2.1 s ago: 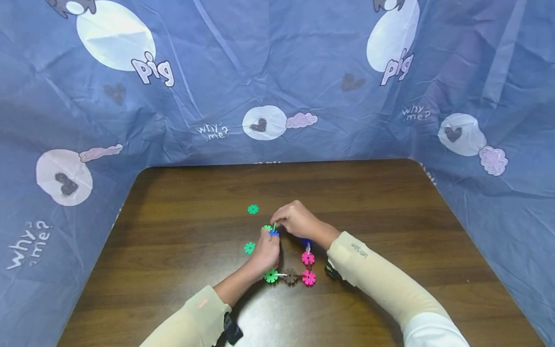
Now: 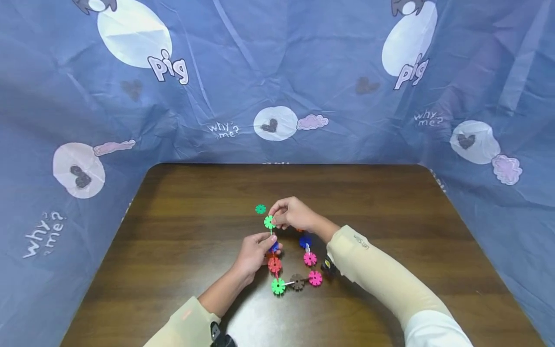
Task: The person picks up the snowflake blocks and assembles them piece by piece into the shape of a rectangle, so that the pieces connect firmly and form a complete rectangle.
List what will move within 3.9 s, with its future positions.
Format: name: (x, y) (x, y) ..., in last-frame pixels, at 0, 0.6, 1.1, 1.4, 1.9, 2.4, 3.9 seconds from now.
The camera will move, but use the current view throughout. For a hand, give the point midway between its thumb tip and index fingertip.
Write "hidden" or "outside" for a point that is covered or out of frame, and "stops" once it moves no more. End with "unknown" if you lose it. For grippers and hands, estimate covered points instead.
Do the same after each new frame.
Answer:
light green snowflake block: (270, 222) (278, 222) (279, 225) (280, 226) (279, 227) (276, 227) (273, 227)
teal green snowflake block: (260, 209) (260, 209) (260, 209) (260, 209) (260, 209) (259, 211) (298, 214)
right hand: (269, 217) (275, 217) (275, 220) (276, 220) (272, 219) (258, 209) (296, 214)

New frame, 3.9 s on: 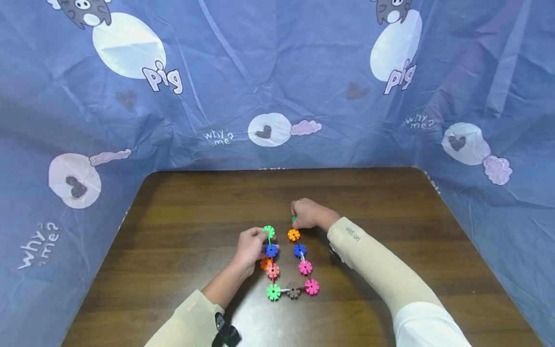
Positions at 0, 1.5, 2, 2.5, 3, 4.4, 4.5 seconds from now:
multicolored snowflake block assembly: (290, 268) (289, 267) (289, 267) (291, 268) (293, 268) (268, 279) (267, 279)
bright green snowflake block: (270, 241) (269, 241) (269, 241) (271, 242) (272, 242) (243, 256) (243, 256)
light green snowflake block: (269, 232) (267, 231) (269, 232) (269, 233) (271, 233) (241, 246) (241, 245)
teal green snowflake block: (294, 219) (278, 230) (278, 228) (277, 229) (278, 230) (248, 243) (247, 242)
left hand: (267, 230) (266, 229) (267, 230) (267, 230) (269, 229) (241, 244) (241, 243)
right hand: (292, 218) (277, 228) (277, 227) (275, 229) (274, 229) (251, 247) (252, 242)

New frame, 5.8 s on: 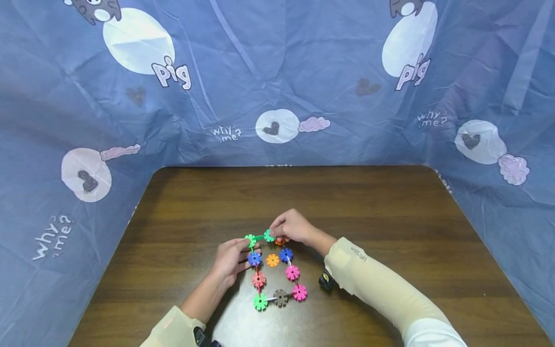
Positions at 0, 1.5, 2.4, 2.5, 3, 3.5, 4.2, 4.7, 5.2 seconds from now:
orange snowflake block: (272, 259) (272, 259) (274, 253) (274, 240) (273, 237) stops
right hand: (267, 231) (259, 236) (273, 251) (272, 242) (271, 236) (270, 235) (267, 235) (276, 230) (281, 233)

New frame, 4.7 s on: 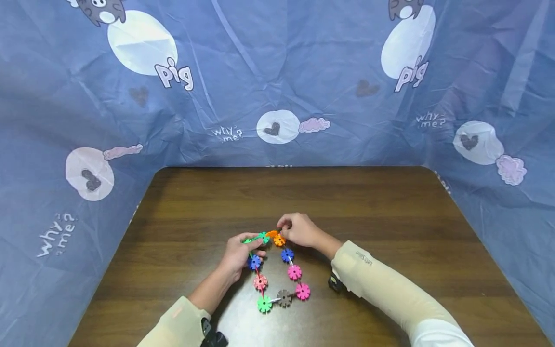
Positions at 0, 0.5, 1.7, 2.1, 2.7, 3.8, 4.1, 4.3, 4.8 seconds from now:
multicolored snowflake block assembly: (277, 273) (277, 271) (280, 271) (283, 269) (290, 264) (293, 250) (292, 249) (291, 249) (292, 233)
bright green snowflake block: (251, 254) (251, 255) hidden hidden (266, 256) (277, 266) (277, 265) (274, 265) (276, 248)
light green snowflake block: (248, 241) (246, 242) (253, 242) (256, 241) (261, 242) (268, 266) (267, 265) (264, 264) (266, 248)
teal green snowflake block: (255, 239) (254, 241) (260, 241) (263, 241) (267, 241) (268, 257) (267, 256) (265, 256) (267, 240)
teal green snowflake block: (264, 237) (262, 239) (269, 241) (272, 239) (275, 238) (268, 248) (267, 247) (266, 247) (268, 233)
left hand: (261, 235) (259, 236) (266, 238) (270, 237) (275, 238) (263, 236) (262, 235) (261, 234) (263, 221)
right hand: (277, 230) (281, 232) (283, 232) (285, 230) (285, 223) (303, 213) (319, 229) (317, 231) (317, 214)

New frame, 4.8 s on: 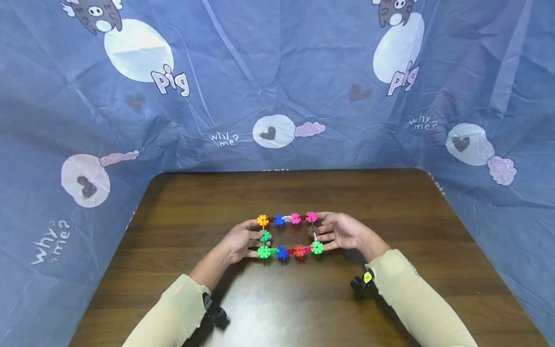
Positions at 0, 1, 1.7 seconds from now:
multicolored snowflake block assembly: (289, 236) (286, 205) hidden
bright green snowflake block: (273, 252) (272, 217) hidden
light green snowflake block: (264, 252) (265, 217) hidden
teal green snowflake block: (265, 244) (265, 210) hidden
teal green snowflake block: (265, 236) (265, 204) hidden
orange snowflake block: (264, 228) (264, 198) hidden
left hand: (260, 225) (259, 196) unknown
right hand: (314, 217) (307, 195) unknown

